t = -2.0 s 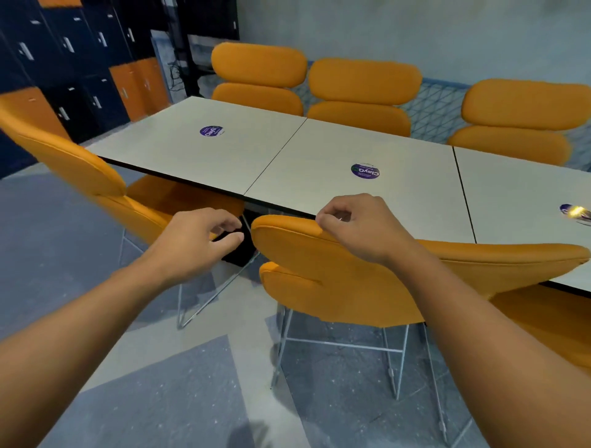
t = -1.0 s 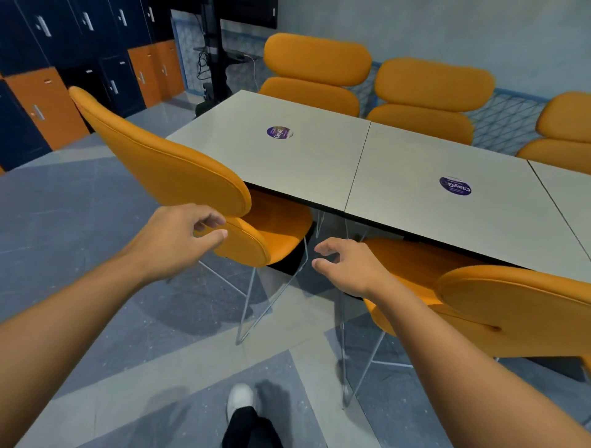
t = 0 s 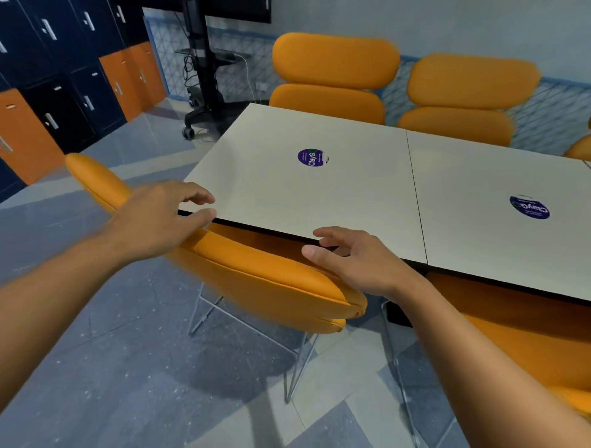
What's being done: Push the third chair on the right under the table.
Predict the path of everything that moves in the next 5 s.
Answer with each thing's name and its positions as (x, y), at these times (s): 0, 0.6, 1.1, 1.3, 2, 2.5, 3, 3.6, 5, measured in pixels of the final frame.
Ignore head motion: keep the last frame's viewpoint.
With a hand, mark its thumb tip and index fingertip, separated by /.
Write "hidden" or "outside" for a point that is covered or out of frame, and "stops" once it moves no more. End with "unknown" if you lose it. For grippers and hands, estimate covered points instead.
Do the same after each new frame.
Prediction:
orange padded chair: (249, 272) (241, 270) (250, 270) (260, 272) (278, 280) (281, 284) (276, 292) (284, 295) (283, 299)
left hand: (214, 209)/(215, 196) (135, 230)/(166, 209) (148, 245)/(165, 211) (172, 248)/(177, 216) (252, 280)/(233, 241) (252, 292)/(227, 252) (238, 309)/(219, 267) (263, 313)/(233, 278) (214, 302)/(220, 255)
right hand: (307, 244)/(312, 225) (233, 234)/(266, 260) (254, 230)/(286, 270) (281, 229)/(310, 251) (379, 242)/(387, 259) (395, 247)/(397, 276) (387, 264)/(396, 297) (411, 262)/(415, 292) (340, 256)/(352, 276)

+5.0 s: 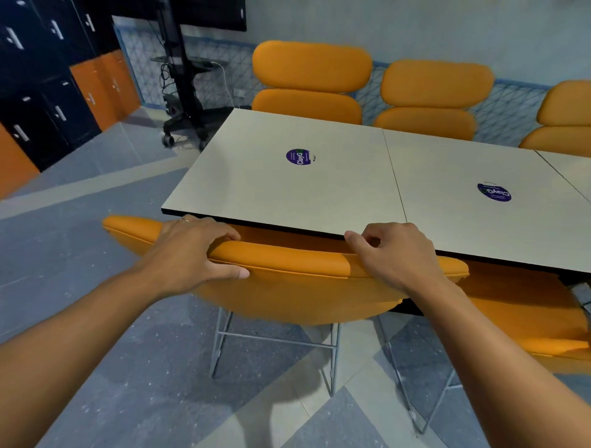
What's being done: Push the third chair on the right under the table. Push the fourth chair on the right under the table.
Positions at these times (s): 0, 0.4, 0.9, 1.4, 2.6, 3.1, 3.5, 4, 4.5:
orange padded chair: (286, 286) (290, 57) stops
left hand: (249, 271)/(243, 236) (123, 220)/(127, 207) outside outside (130, 81)/(133, 80) (173, 70)/(176, 70) (210, 62)/(213, 63) (236, 59)/(239, 59) (252, 51)/(256, 53)
right hand: (349, 228)/(358, 246) (236, 206)/(248, 221) (78, 178)/(101, 186) (69, 136)/(87, 142) (153, 83)/(163, 84) (196, 79)/(205, 81) (234, 76)/(244, 78) (261, 66)/(271, 74) (271, 48)/(279, 56)

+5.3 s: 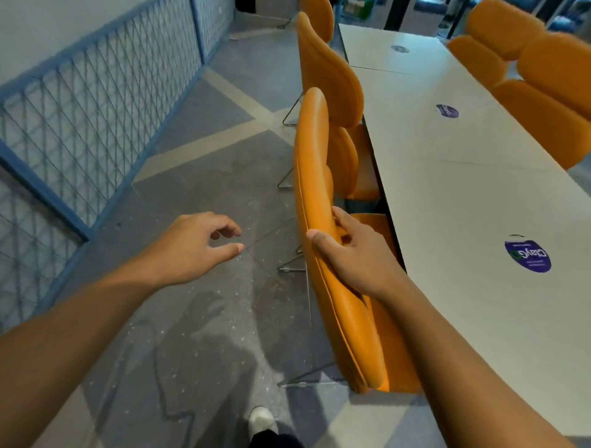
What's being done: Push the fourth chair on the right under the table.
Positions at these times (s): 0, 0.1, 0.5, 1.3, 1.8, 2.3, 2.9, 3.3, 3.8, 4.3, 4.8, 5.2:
orange padded chair: (337, 268) (337, 268) (337, 268) (333, 254) (332, 257) (341, 259) (340, 260) (332, 253) (330, 247) (338, 248) (342, 238) (334, 235)
left hand: (244, 246)/(242, 233) (246, 240)/(246, 228) (207, 222)/(212, 212) (310, 172)/(333, 164) (312, 170)/(329, 184) (291, 192)/(332, 182) (281, 193)/(320, 180) (270, 176)/(312, 175) (276, 180)/(311, 172) (293, 184)/(324, 173) (298, 173)/(330, 163) (288, 170)/(317, 159)
right hand: (312, 225)/(335, 198) (313, 226)/(336, 198) (302, 225)/(328, 207) (293, 217)/(327, 201) (298, 214)/(331, 210) (304, 216)/(343, 227) (298, 213)/(336, 261) (274, 194)/(313, 254) (280, 191)/(314, 249) (304, 198)/(339, 258) (305, 178)/(343, 238) (298, 176)/(341, 237)

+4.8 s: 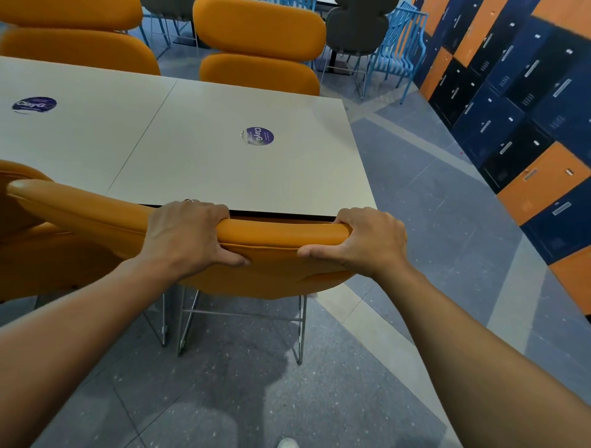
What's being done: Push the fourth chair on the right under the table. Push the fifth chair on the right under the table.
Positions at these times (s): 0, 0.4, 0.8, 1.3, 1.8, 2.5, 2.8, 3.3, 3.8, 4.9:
orange padded chair: (245, 257) (244, 263) (237, 258) (238, 259) (241, 260) (244, 259) (225, 254) stops
orange padded chair: (37, 254) (37, 254) (37, 254) (37, 254) (37, 254) (37, 254) (37, 254) (37, 254) (37, 254) outside
left hand: (257, 261)/(226, 228) (258, 272)/(226, 239) (243, 264)/(214, 227) (248, 268)/(216, 235) (248, 267)/(217, 231) (223, 260)/(209, 227) (91, 298)/(94, 275) outside outside outside
right hand: (307, 242)/(333, 230) (311, 247)/(334, 231) (291, 245)/(324, 234) (297, 247)/(331, 235) (299, 247)/(327, 233) (298, 245)/(311, 228) (196, 276)/(201, 257) outside/(6, 327) outside outside

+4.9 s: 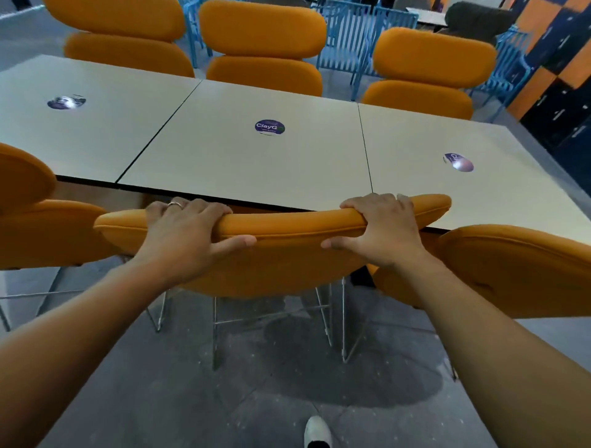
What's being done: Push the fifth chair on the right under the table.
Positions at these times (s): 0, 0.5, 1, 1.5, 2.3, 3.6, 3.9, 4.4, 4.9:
orange padded chair: (272, 251) (276, 249) (271, 250) (244, 251) (222, 266) (222, 247) (226, 248) (222, 244) (222, 242)
left hand: (252, 234)/(230, 212) (260, 246)/(228, 216) (253, 248)/(218, 221) (202, 248)/(177, 218) (150, 271)/(122, 241) (145, 236)/(124, 208) (149, 237)/(128, 209) (137, 230)/(120, 198) (128, 226)/(118, 197)
right hand: (320, 236)/(339, 206) (325, 238)/(339, 204) (334, 240)/(355, 211) (293, 247)/(326, 220) (251, 278)/(293, 242) (234, 245)/(283, 218) (241, 243)/(288, 217) (228, 239)/(276, 214) (218, 239)/(268, 214)

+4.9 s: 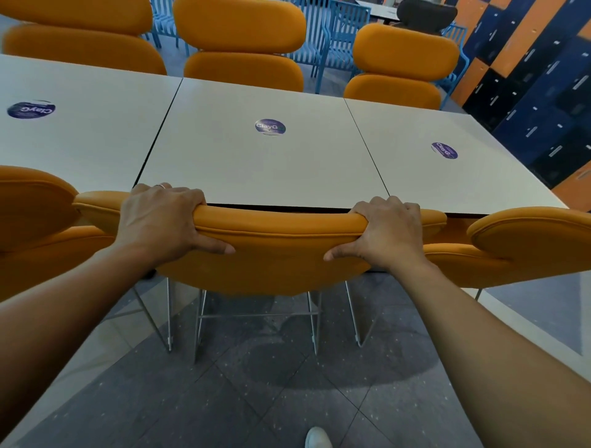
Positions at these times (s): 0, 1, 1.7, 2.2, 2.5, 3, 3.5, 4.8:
orange padded chair: (263, 249) (269, 250) (279, 248) stops
left hand: (240, 247)/(203, 217) (234, 242)/(213, 196) (97, 227)/(97, 218) outside outside outside outside outside
right hand: (322, 249)/(350, 218) (326, 250)/(349, 214) (208, 215)/(208, 209) outside outside outside outside outside

